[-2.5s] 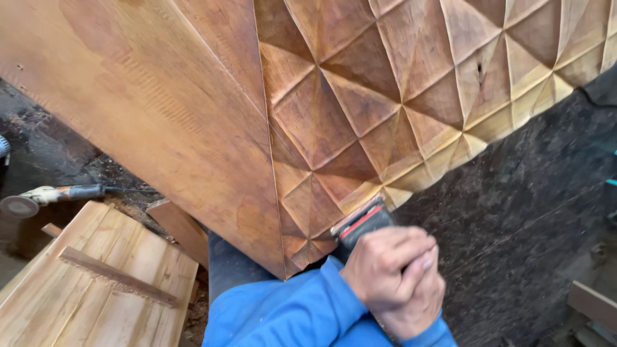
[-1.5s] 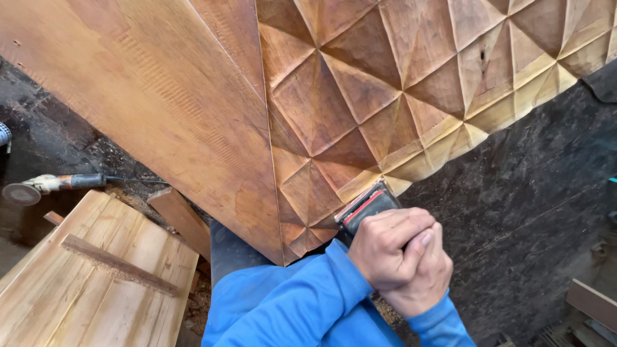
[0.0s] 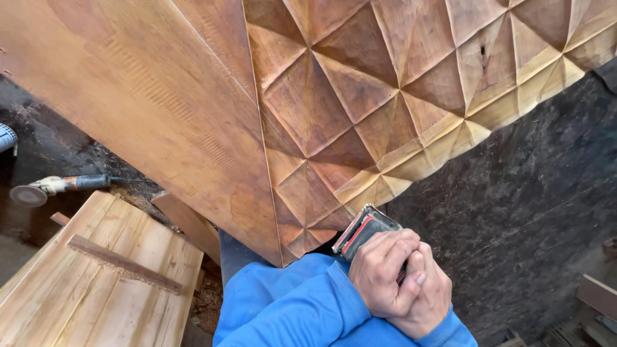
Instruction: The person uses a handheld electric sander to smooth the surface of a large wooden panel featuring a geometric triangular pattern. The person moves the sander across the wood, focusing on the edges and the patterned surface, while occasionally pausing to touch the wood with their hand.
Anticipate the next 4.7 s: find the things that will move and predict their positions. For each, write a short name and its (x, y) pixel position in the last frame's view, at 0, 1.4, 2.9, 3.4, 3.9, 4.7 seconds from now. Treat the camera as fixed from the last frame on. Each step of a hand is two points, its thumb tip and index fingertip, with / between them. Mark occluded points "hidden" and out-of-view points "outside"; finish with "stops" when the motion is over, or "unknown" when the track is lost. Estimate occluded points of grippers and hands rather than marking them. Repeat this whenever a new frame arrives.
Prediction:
black and red electric palm sander: (369, 236) (379, 231) (370, 220) (366, 233) (365, 225) (402, 290)
left hand: (422, 278)/(415, 246) (416, 272)/(404, 234) (395, 269)/(384, 230) (398, 269)/(388, 225) (404, 267)/(392, 229) (471, 328)/(449, 295)
right hand: (377, 281)/(398, 252) (395, 268)/(398, 240) (391, 261)/(393, 240) (382, 262)/(382, 235) (385, 261)/(391, 231) (426, 308)/(429, 289)

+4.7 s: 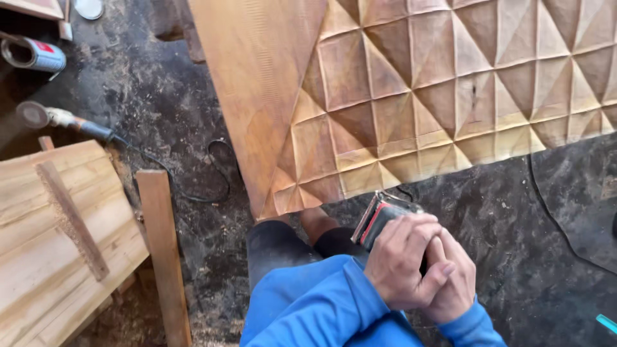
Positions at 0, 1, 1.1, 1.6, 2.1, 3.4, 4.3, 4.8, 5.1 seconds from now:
black and red electric palm sander: (388, 222) (351, 176) (352, 176) (352, 182) (346, 190) (345, 182) (356, 201) (345, 183) (325, 151)
left hand: (451, 255)/(434, 220) (394, 205)/(367, 175) (392, 203)/(366, 174) (390, 201)/(365, 171) (385, 199)/(364, 170) (396, 198)/(376, 171) (403, 216)/(388, 188) (374, 206)/(359, 176) (356, 177)/(342, 152)
right hand: (405, 252)/(414, 224) (378, 220)/(369, 197) (377, 220)/(370, 203) (377, 221)/(368, 195) (375, 227)/(364, 198) (375, 222)/(370, 189) (379, 236)/(375, 206) (370, 229)/(363, 206) (356, 197)/(350, 176)

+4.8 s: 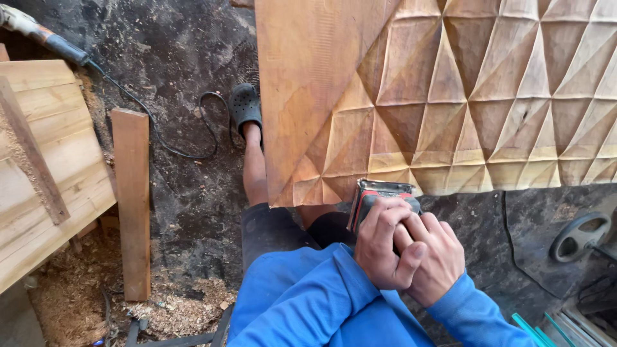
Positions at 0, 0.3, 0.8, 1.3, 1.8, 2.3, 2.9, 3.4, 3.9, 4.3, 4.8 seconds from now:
black and red electric palm sander: (382, 204) (370, 169) (365, 140) (361, 127) (363, 163) (356, 193) (383, 251) (421, 247) (423, 207) (399, 199) (399, 189)
left hand: (425, 242)/(407, 206) (416, 211)/(398, 178) (419, 180)/(403, 144) (420, 149)/(402, 118) (414, 197)/(398, 162) (402, 234)/(392, 198) (433, 294)/(422, 257) (471, 309)/(473, 269) (474, 241)/(469, 223) (454, 212)/(443, 211) (451, 199)/(436, 201)
right hand: (392, 251)/(390, 228) (388, 220)/(387, 199) (392, 193)/(392, 167) (390, 170)/(390, 142) (388, 211)/(383, 181) (374, 244)/(371, 217) (389, 287)/(388, 263) (419, 279)/(453, 254) (413, 237)/(458, 222) (395, 250)/(456, 234) (419, 253)/(439, 205)

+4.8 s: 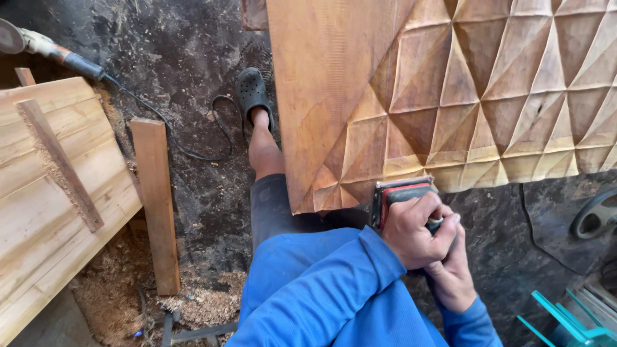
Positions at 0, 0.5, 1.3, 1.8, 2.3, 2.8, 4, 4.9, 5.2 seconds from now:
black and red electric palm sander: (407, 204) (405, 212) (407, 212) (402, 220) (400, 203) (423, 239) (390, 240) (371, 231) (367, 232)
left hand: (453, 217)/(440, 218) (448, 224)/(438, 230) (441, 213)/(430, 223) (441, 211)/(429, 222) (442, 213)/(426, 222) (446, 234)/(433, 230) (454, 290)/(435, 274) (383, 265)/(361, 257) (379, 260)/(361, 255)
right hand: (428, 261)/(445, 214) (420, 263)/(436, 230) (421, 260)/(443, 227) (419, 259)/(442, 223) (416, 254)/(435, 223) (413, 261)/(434, 228) (441, 252)/(443, 230) (425, 227)/(392, 202) (419, 232)/(390, 209)

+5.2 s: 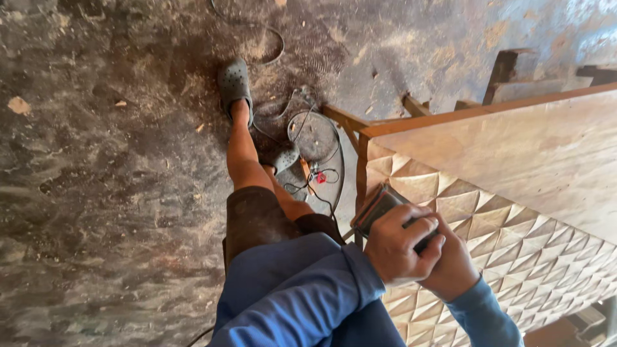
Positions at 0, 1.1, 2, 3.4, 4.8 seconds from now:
black and red electric palm sander: (388, 214) (388, 215) (378, 207) (404, 218) (422, 216)
left hand: (441, 243)/(435, 225) (442, 239)/(438, 224) (430, 244)/(424, 227) (432, 243)/(432, 217) (448, 261)/(446, 225)
right hand: (407, 256)/(417, 224) (411, 255)/(422, 223) (395, 263)/(409, 238) (398, 254)/(404, 212) (410, 266)/(414, 228)

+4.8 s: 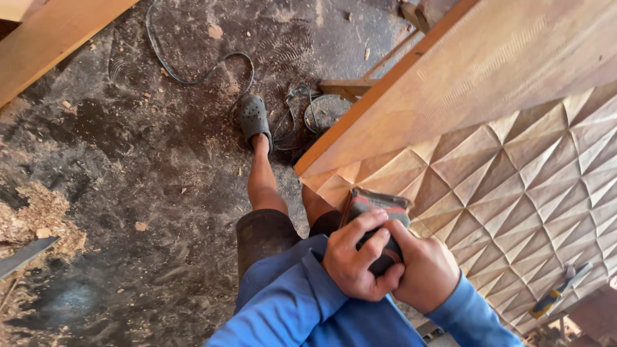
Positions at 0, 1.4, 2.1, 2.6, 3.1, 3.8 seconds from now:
left hand: (398, 269)/(384, 235) (394, 261)/(387, 226) (395, 255)/(381, 221) (394, 254)/(383, 222) (392, 251)/(383, 216) (400, 257)/(394, 223)
right hand: (389, 269)/(382, 232) (367, 260)/(372, 216) (382, 259)/(376, 207) (378, 260)/(376, 213) (372, 254)/(373, 214) (366, 259)/(372, 216)

